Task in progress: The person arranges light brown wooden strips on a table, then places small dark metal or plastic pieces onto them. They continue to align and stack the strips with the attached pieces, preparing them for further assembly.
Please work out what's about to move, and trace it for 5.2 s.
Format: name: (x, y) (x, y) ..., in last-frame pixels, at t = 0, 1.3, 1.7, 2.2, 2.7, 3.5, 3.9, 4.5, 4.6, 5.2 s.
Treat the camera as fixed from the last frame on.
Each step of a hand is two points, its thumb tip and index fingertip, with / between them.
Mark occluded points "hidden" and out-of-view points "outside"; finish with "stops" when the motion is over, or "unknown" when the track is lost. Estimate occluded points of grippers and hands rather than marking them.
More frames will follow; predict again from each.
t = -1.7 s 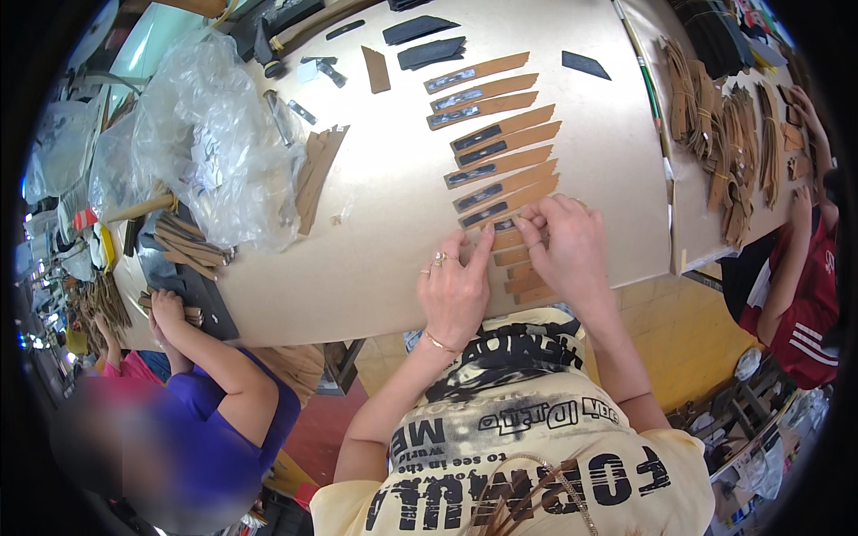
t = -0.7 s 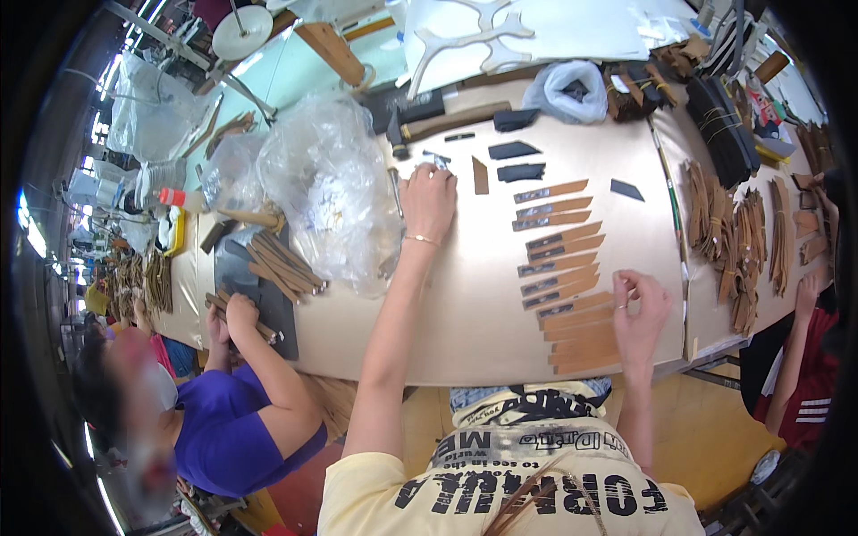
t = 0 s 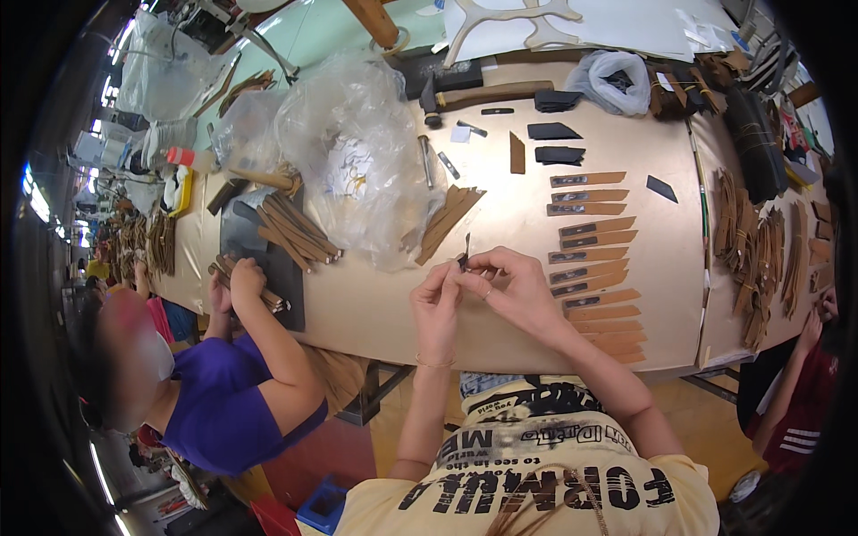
light brown strip with angled tip: (603, 314) (603, 314) (603, 314) (603, 314) (603, 314) (603, 314) (603, 314) (603, 314) (603, 314) (570, 326)
small dark flat piece: (463, 263) (578, 354) (579, 332) (576, 315) (577, 316) (572, 350) (569, 366) (569, 360) (571, 357) hidden
small dark flat piece: (466, 245) (476, 268) stops
left hand: (454, 267)/(465, 260) (570, 368)/(571, 347) (569, 332)/(565, 326) (566, 315)/(562, 313) (564, 318)/(560, 315) (555, 349)/(565, 341) (544, 356)/(559, 351) (556, 358)/(559, 351) (556, 360)/(559, 349) (542, 347)/(544, 341)
right hand: (465, 277)/(471, 264) (592, 346)/(593, 328) (589, 335)/(594, 317) (589, 315)/(597, 306) (591, 318)/(601, 290) (584, 378)/(584, 382) (585, 391)/(583, 394) (577, 381)/(578, 379) (575, 377)/(577, 368) (588, 330)/(598, 318)

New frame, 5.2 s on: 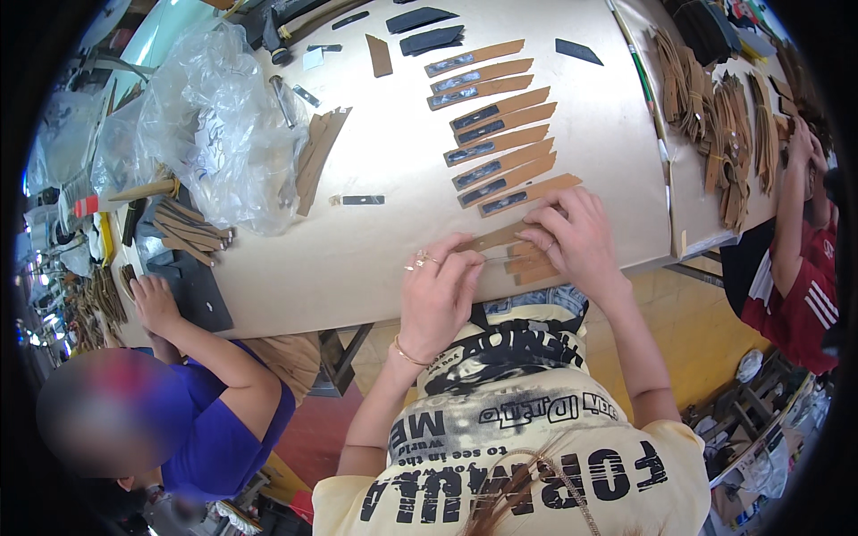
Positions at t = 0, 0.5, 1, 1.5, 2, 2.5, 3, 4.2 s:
light brown strip with angled tip: (497, 237) (477, 259) (421, 264) stops
small dark flat piece: hidden hidden hidden (516, 248) (518, 234) stops
left hand: (474, 269)/(473, 262) (426, 267)/(423, 260) (404, 282)/(404, 275) (505, 252)/(504, 243) (504, 241)/(501, 235) (502, 245)/(499, 238) (505, 248)/(501, 239) (476, 269)/(497, 238)
right hand: (527, 236)/(535, 220) (518, 257)/(515, 248) (468, 288)/(469, 262) (532, 253)/(537, 249) (537, 239)/(545, 239) (534, 238)/(543, 237) (536, 235)/(545, 234) (564, 235)/(572, 222)

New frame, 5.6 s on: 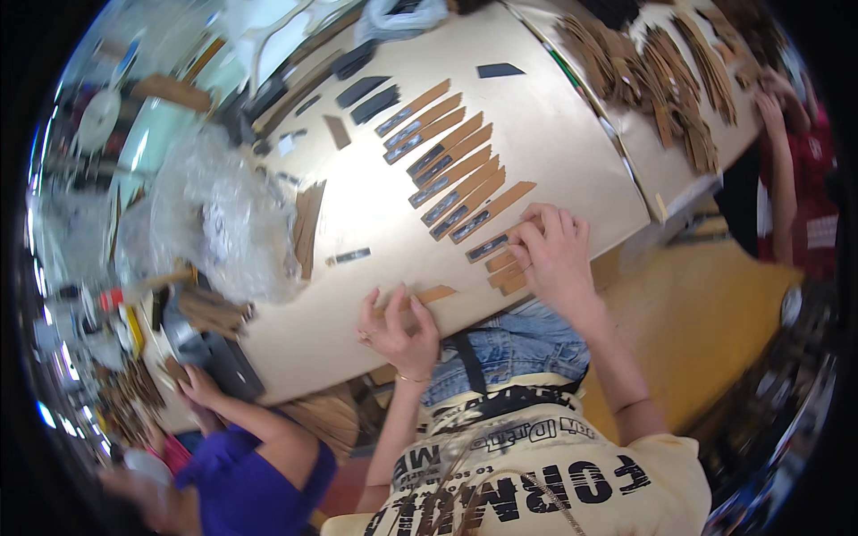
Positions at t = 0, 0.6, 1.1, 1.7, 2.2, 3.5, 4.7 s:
small dark flat piece: (353, 255) (353, 255) (353, 255) (353, 255) (353, 255) (459, 279) (509, 312)
left hand: (413, 303)/(402, 290) (404, 306)/(386, 291) (415, 302)/(397, 288) (394, 313)/(379, 295) (349, 293)/(337, 278) (443, 281)/(449, 267) (502, 319)/(501, 309)
right hand: (520, 247)/(520, 239) (635, 202)/(633, 197) (646, 211)/(647, 205) (656, 195)/(655, 193) (658, 194)/(652, 191) (460, 283)/(461, 277) (525, 327)/(522, 315)

